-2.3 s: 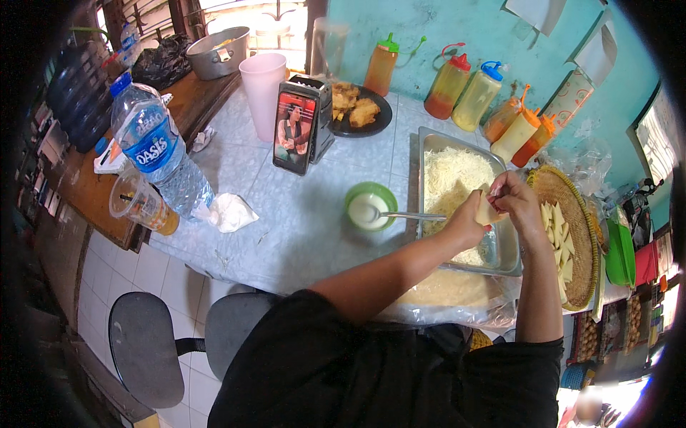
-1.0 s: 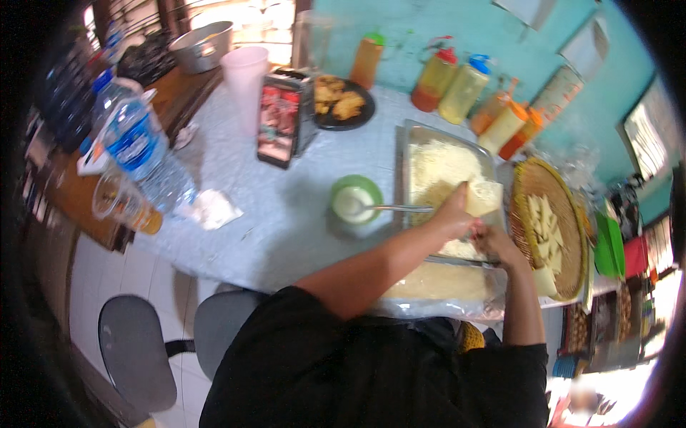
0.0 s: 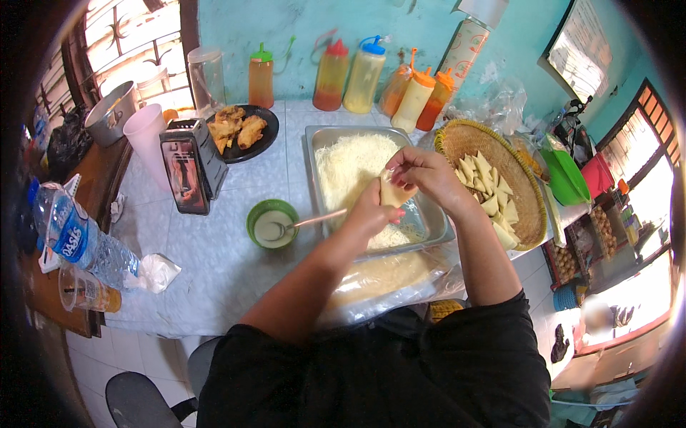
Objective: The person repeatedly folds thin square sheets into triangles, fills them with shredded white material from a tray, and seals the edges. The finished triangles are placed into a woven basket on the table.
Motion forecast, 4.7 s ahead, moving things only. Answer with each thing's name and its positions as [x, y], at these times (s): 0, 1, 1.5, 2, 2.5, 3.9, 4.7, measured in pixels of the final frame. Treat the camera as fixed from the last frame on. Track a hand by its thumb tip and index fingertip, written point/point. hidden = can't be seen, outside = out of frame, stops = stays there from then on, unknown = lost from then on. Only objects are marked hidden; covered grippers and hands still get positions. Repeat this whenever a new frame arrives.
triangular filled pastry wrapper: [394, 192] [400, 188] [403, 185] [400, 186] [397, 193] [401, 188] [419, 190]
left hand: [399, 208]/[398, 186] [408, 188]/[406, 184] [406, 190]/[405, 182] [400, 209]/[399, 178] [400, 213]/[399, 190] [403, 186]/[406, 181] [415, 197]/[419, 189]
right hand: [405, 179]/[390, 172] [430, 164]/[421, 161] [416, 234]/[403, 220] [421, 214]/[421, 207] [418, 183]/[414, 177] [430, 168]/[419, 162] [420, 203]/[411, 183]

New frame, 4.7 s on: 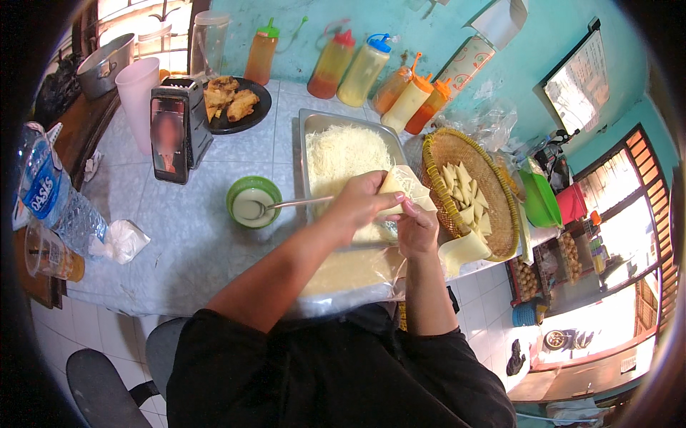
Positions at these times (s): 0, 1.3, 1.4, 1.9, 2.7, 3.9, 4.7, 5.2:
triangular filled pastry wrapper: [406, 188] [409, 207] [410, 207] [417, 201] [397, 197] [373, 186] [398, 187] [395, 192]
left hand: [404, 193]/[407, 187] [370, 181]/[387, 192] [372, 174]/[391, 189] [379, 161]/[398, 186] [393, 193]/[399, 191] [368, 171]/[377, 170] [381, 181]/[393, 182] [388, 190]/[394, 186]
right hand: [407, 201]/[398, 181] [384, 214]/[380, 194] [379, 220]/[377, 193] [395, 215]/[397, 186] [389, 207]/[384, 191] [394, 217]/[387, 188] [405, 202]/[403, 184] [404, 195]/[402, 184]

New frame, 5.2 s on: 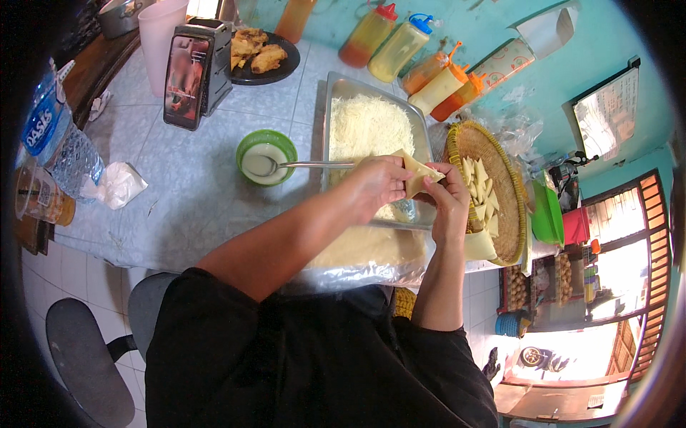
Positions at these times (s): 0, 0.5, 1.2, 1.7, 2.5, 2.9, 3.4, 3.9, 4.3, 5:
triangular filled pastry wrapper: [418, 173] [416, 178] [412, 175] [426, 186] [404, 205] [431, 200] [327, 175] [237, 138] stops
metal spoon: [297, 165] [297, 165] [297, 165] [297, 165] [297, 165] [297, 165] [297, 165] [287, 166] [283, 162] [299, 158]
left hand: [412, 170]/[418, 167] [411, 169]/[415, 168] [424, 182]/[426, 174] [428, 189]/[428, 177] [405, 171]/[411, 175] [417, 156]/[422, 165] [321, 181]/[327, 172] [233, 130]/[237, 127] [228, 126]/[231, 127] [229, 121]/[233, 123]
right hand: [427, 178]/[427, 166] [424, 183]/[429, 176] [402, 199]/[432, 163] [439, 224]/[417, 191] [395, 225]/[417, 183] [416, 216]/[433, 181] [327, 203]/[316, 194] [309, 179]/[308, 165] [309, 180]/[299, 161] [314, 181]/[313, 170]

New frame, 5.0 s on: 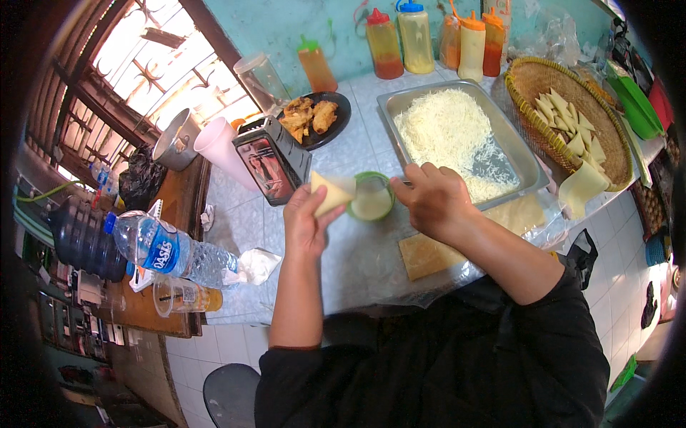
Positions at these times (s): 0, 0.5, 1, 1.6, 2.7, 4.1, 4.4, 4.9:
triangular filled pastry wrapper: [331, 193] [344, 200] [338, 200] [374, 205] [543, 239] [589, 118] [589, 106] [589, 106]
metal spoon: [390, 185] [370, 189] [382, 192] [413, 196] stops
left hand: [321, 185]/[325, 183] [339, 194]/[346, 187] [332, 192]/[340, 182] [375, 226]/[370, 189] [578, 244]/[573, 222] [557, 244]/[551, 239] [549, 239]/[549, 233] [548, 241]/[547, 234]
right hand: [411, 198]/[406, 189] [401, 207]/[383, 188] [420, 196]/[402, 187] [439, 256]/[419, 207] [581, 268]/[586, 238] [625, 154]/[624, 144] [582, 203]/[580, 193] [585, 201]/[583, 183]

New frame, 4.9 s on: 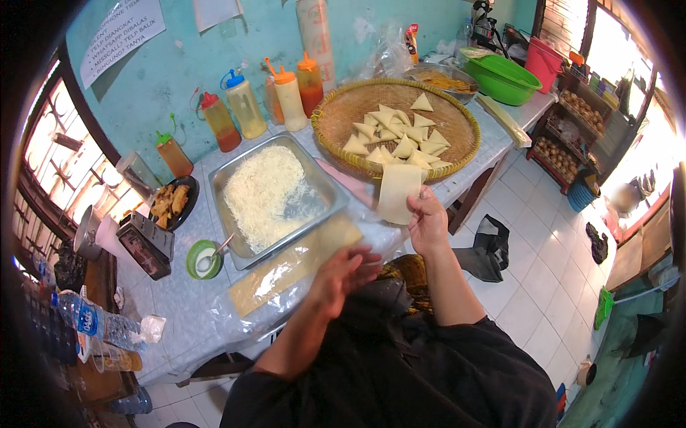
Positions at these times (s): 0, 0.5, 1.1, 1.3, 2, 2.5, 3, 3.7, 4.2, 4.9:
thin pastry wrapper strip: [399, 194] [413, 242] [410, 231] [408, 231] [371, 264] [313, 267] [290, 279] [298, 282] [345, 283] [245, 201]
left hand: [359, 254]/[368, 246] [390, 196]/[425, 203] [373, 171]/[390, 165] [371, 178]/[389, 169] [336, 279]/[373, 216] [289, 271]/[315, 225] [267, 244]/[317, 231] [274, 250]/[306, 229] [299, 268]/[339, 258] [244, 216]/[261, 186]
right hand: [410, 199]/[406, 183] [434, 281]/[420, 253] [454, 279]/[447, 273] [451, 269]/[441, 258] [401, 247]/[386, 216] [350, 249]/[340, 221] [329, 288]/[317, 280] [345, 293]/[334, 277] [360, 254]/[335, 219] [285, 157]/[275, 158]

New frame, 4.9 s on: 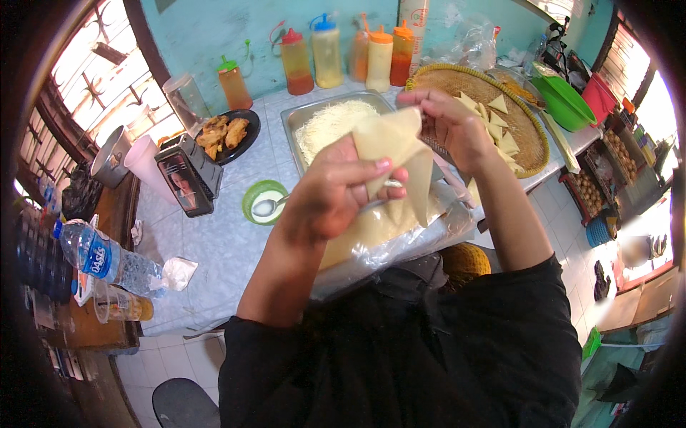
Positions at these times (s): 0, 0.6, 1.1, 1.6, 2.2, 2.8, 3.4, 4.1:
thin pastry wrapper strip: [391, 144] [343, 113] [360, 121] [372, 132] [371, 138] [359, 133] [363, 130] [364, 129]
left hand: [393, 161]/[402, 135] [359, 136]/[345, 106] [374, 139]/[353, 112] [382, 153]/[368, 126] [373, 163]/[362, 130] [371, 144]/[358, 127] [374, 148]/[363, 126] [375, 149]/[361, 124]
right hand: [417, 114]/[398, 112] [380, 167]/[370, 161] [382, 178]/[372, 175] [403, 183]/[396, 184] [383, 121]/[364, 112] [395, 153]/[387, 147] [401, 189]/[396, 185] [403, 190]/[396, 187]

